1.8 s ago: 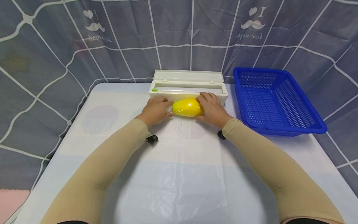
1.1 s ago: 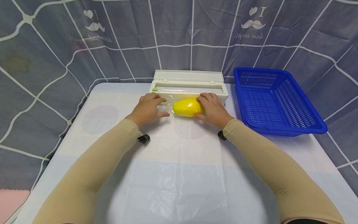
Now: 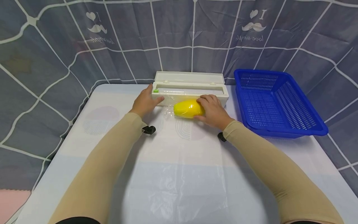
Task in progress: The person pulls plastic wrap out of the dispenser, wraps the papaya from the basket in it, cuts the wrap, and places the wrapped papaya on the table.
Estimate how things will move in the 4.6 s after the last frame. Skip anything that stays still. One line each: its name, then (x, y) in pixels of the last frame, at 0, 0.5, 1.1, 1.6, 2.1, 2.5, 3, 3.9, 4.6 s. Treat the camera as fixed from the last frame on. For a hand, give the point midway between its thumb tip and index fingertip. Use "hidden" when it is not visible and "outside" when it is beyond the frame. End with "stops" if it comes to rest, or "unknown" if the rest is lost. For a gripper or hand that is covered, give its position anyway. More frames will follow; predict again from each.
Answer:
clear plastic wrap sheet: (178, 110) (169, 113) stops

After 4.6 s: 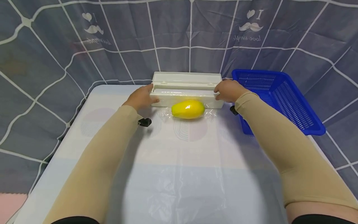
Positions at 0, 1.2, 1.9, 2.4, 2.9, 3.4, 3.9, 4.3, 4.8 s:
yellow papaya: (188, 110) (187, 117) (186, 121) stops
clear plastic wrap sheet: (188, 109) (187, 111) (188, 117) stops
left hand: (154, 91) (158, 106) (171, 119) (177, 121) (176, 121) (171, 120) (170, 125) (170, 122) (172, 119)
right hand: (214, 95) (215, 102) (198, 108) (199, 112) (201, 117) (203, 120) (200, 121) (201, 121) (201, 118)

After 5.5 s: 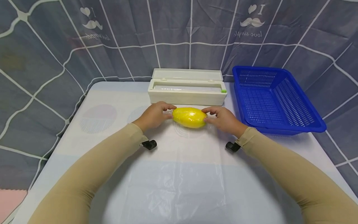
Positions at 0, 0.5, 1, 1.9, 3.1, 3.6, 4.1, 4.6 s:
left hand: (173, 113) (178, 113) (182, 117) (186, 135) (186, 129) (188, 121) (188, 123) (191, 119)
right hand: (202, 115) (198, 117) (196, 123) (196, 123) (190, 124) (190, 124) (191, 124) (193, 125)

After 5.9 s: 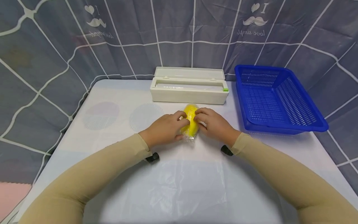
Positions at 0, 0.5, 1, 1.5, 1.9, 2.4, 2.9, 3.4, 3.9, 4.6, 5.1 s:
left hand: (185, 131) (186, 128) (188, 127) (189, 120) (189, 117) stops
right hand: (194, 124) (190, 130) (190, 130) (190, 117) (189, 118) (189, 118) (189, 117) stops

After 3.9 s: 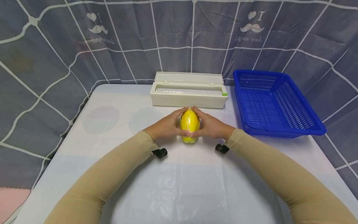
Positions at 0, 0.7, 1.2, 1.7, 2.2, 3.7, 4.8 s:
right hand: (189, 121) (189, 121) (191, 121) (194, 116) (193, 118) stops

